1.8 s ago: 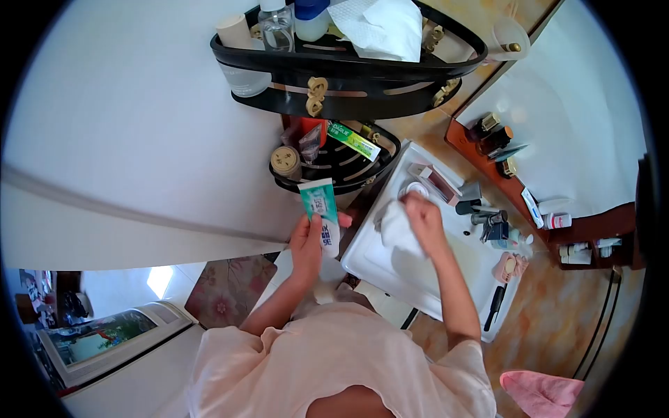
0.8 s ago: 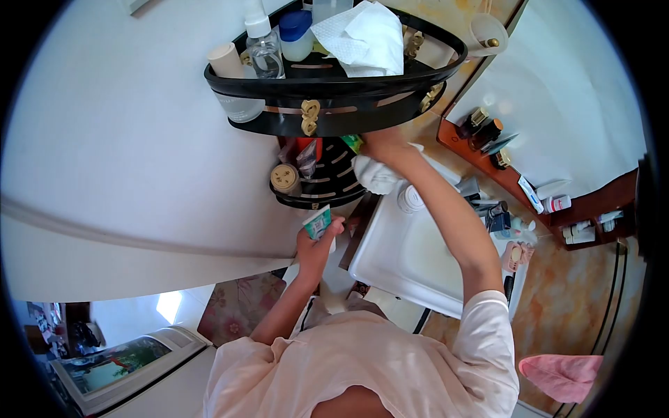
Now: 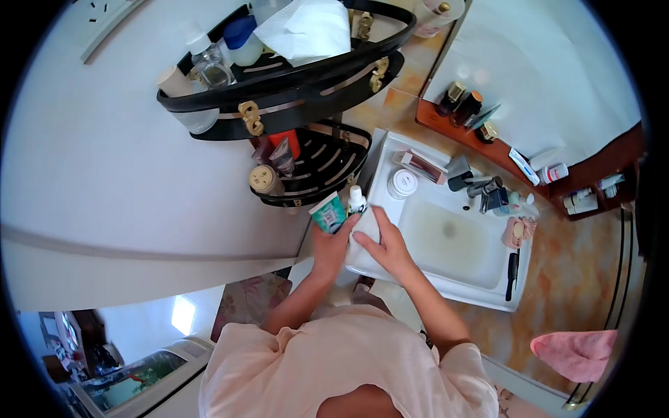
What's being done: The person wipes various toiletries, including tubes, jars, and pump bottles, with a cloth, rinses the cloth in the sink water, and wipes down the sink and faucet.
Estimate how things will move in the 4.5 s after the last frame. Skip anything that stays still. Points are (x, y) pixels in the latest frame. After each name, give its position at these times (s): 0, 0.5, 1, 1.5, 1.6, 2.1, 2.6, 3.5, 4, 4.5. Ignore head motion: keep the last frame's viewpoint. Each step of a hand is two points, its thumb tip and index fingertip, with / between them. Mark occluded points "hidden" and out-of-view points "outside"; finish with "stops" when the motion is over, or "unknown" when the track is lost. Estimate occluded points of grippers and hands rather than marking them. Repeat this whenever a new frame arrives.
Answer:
white cloth: (364, 234) (402, 178) (381, 153) (362, 165) (361, 165) (359, 176) (329, 144) (310, 175) (317, 156) (313, 164)
teal and white toothpaste tube: (330, 215) (248, 253) (279, 258) (303, 253) (302, 253) (325, 249) (297, 251) (282, 252) (274, 250) (261, 224)
green toothpaste tube: (358, 206) (293, 244) (313, 256) (330, 253) (329, 253) (349, 250) (323, 253) (306, 248) (300, 237) (292, 214)
left hand: (356, 218)/(345, 209) (272, 240)/(265, 235) (301, 250)/(297, 251) (319, 246)/(319, 249) (318, 246)/(319, 248) (342, 245)/(339, 242) (314, 246)/(313, 242) (298, 244)/(295, 243) (293, 235)/(287, 236) (281, 213)/(280, 212)
right hand: (358, 231)/(365, 218) (408, 175)/(417, 162) (382, 157)/(389, 145) (369, 173)/(362, 159) (367, 177)/(361, 156) (374, 189)/(362, 172) (344, 150)/(335, 131) (330, 169)/(313, 170) (333, 161)/(327, 152) (333, 168)/(321, 160)

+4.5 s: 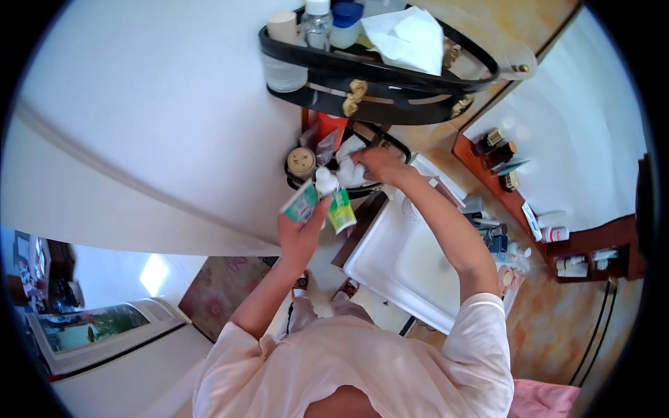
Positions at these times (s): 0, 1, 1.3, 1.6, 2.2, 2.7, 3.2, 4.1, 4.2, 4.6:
white cloth: (351, 163) (410, 213) (422, 202) (432, 208) (453, 212) (438, 242) (429, 242) (419, 242) (419, 243) (414, 245)
teal and white toothpaste tube: (302, 205) (382, 150) (371, 149) (405, 191) (358, 135) (377, 138) (394, 133) (378, 137) (382, 137) (387, 139)
green toothpaste tube: (338, 204) (410, 160) (404, 147) (396, 153) (374, 139) (396, 141) (407, 142) stops
left hand: (327, 200)/(325, 198) (399, 152)/(394, 146) (372, 155)/(372, 137) (391, 187)/(406, 173) (369, 135)/(364, 135) (390, 142)/(387, 141) (400, 143)/(396, 141) (380, 130)/(379, 122) (386, 132)/(383, 123) (390, 136)/(383, 121)
right hand: (370, 173)/(360, 161) (419, 214)/(417, 197) (428, 191)/(420, 183) (434, 191)/(424, 185) (467, 207)/(459, 192) (452, 237)/(446, 225) (442, 234)/(435, 222) (431, 236)/(424, 226) (430, 237)/(423, 226) (426, 237)/(419, 227)

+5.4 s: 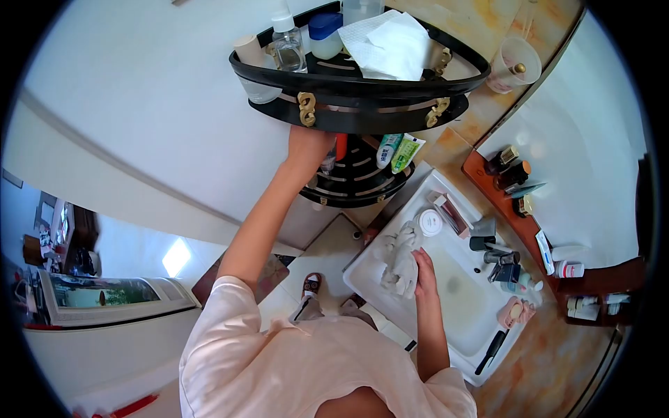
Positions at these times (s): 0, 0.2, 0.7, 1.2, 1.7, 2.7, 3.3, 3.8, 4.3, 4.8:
white cloth: (401, 258) (401, 257) (406, 257) (396, 230) (463, 245) (449, 242) (437, 265) (461, 272) (466, 259) (382, 249)
orange pump bottle: (340, 145) (342, 144) (355, 154) (363, 241) (422, 254) (401, 293) (378, 274) (379, 283) (392, 264) (409, 214)
left hand: (335, 123)/(332, 110) (343, 111)/(338, 102) (356, 153)/(356, 139) (395, 199)/(398, 177) (404, 257)/(408, 225) (383, 320)/(411, 280) (371, 287)/(394, 255) (364, 302)/(393, 267) (378, 263)/(394, 246) (380, 251)/(399, 235)
right hand: (414, 252)/(409, 243) (414, 252)/(409, 243) (418, 256)/(417, 241) (379, 250)/(407, 208) (453, 252)/(441, 235) (457, 266)/(446, 253) (444, 275)/(439, 252) (450, 294)/(456, 262) (449, 269)/(460, 250) (385, 263)/(401, 235)

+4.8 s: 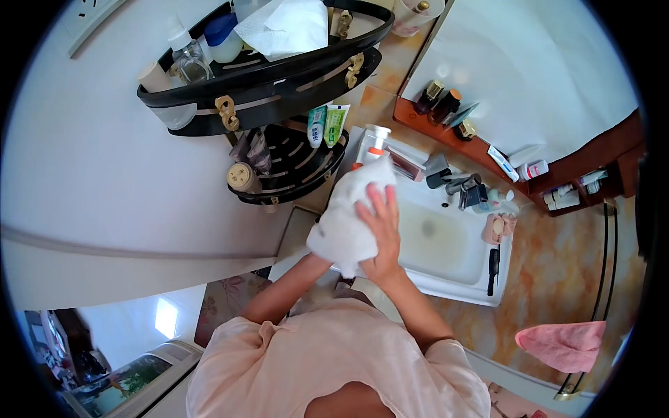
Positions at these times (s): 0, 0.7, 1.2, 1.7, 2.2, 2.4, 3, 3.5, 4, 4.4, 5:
white cloth: (350, 219) (401, 193) (407, 213) (424, 223) (420, 223) (417, 224) (412, 230) (395, 229) (388, 230) stops
orange pump bottle: (361, 178) (361, 200) (336, 204) (291, 136) (283, 127) (279, 132) stops
left hand: (349, 224)/(360, 201) (369, 219)/(351, 186) (358, 228)/(334, 178) (300, 149)/(281, 118) (282, 106)/(272, 93) (279, 112)/(273, 100) (266, 122)/(259, 111) (258, 111)/(256, 107) (266, 106)/(265, 102) (265, 104)/(260, 95) (254, 127)/(254, 112)
right hand: (359, 231)/(363, 199) (389, 202)/(387, 189) (399, 219)/(406, 209) (424, 225)/(427, 216) (421, 224)/(421, 217) (419, 226)/(418, 218) (414, 230)/(415, 222) (397, 229)/(397, 222) (392, 231)/(391, 223) stops

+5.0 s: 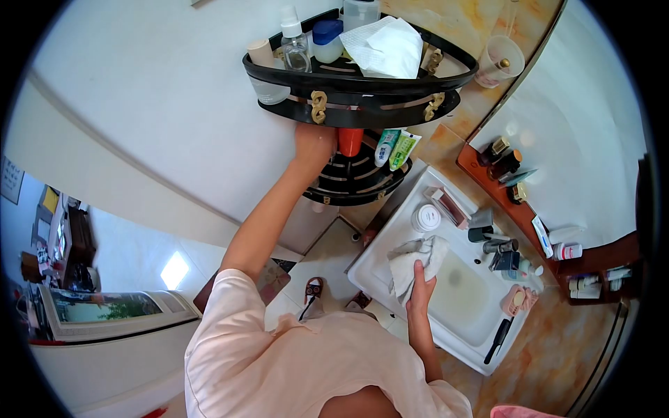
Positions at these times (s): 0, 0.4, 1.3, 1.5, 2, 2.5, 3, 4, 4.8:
white cloth: (416, 261) (416, 262) (418, 243) (432, 237) (441, 248) (410, 259) (402, 246) (430, 225) (375, 240)
beige lidded jar: (304, 166) (305, 166) (361, 206) (397, 226) (410, 255) hidden hidden (401, 270) (390, 239)
left hand: (331, 128)/(335, 115) (308, 163)/(303, 141) (358, 221)/(354, 184) (400, 244)/(400, 209) (408, 272)/(424, 244) (402, 269)/(412, 239) (389, 269)/(398, 245) (397, 289)/(416, 250) (374, 195)/(401, 212)
right hand: (420, 262)/(419, 256) (420, 262)/(420, 256) (422, 259)/(427, 246) (444, 245)/(426, 227) (427, 260)/(440, 240) (411, 262)/(426, 237) (399, 252)/(408, 227) (434, 235)/(435, 224) (372, 256)/(384, 233)

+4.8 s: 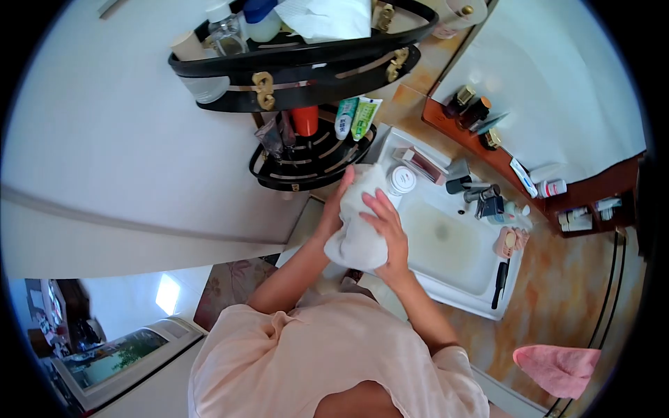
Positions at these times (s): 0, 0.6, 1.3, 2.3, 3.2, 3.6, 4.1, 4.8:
white cloth: (359, 222) (415, 197) (425, 196) (427, 226) (444, 247) stops
beige lidded jar: (372, 215) (356, 196) (378, 199) (392, 224) (386, 214) (384, 217) (383, 221) (391, 216)
left hand: (346, 173)/(378, 184) (328, 170)/(363, 168) (354, 176)/(371, 172) (394, 232)/(391, 209) (392, 226)/(390, 209) (382, 224)/(391, 207) (384, 233)/(384, 209) (395, 223)/(388, 203)
right hand: (360, 239)/(367, 212) (437, 202)/(418, 184) (441, 209)/(432, 194) (421, 233)/(429, 225) (443, 248)/(446, 243) stops

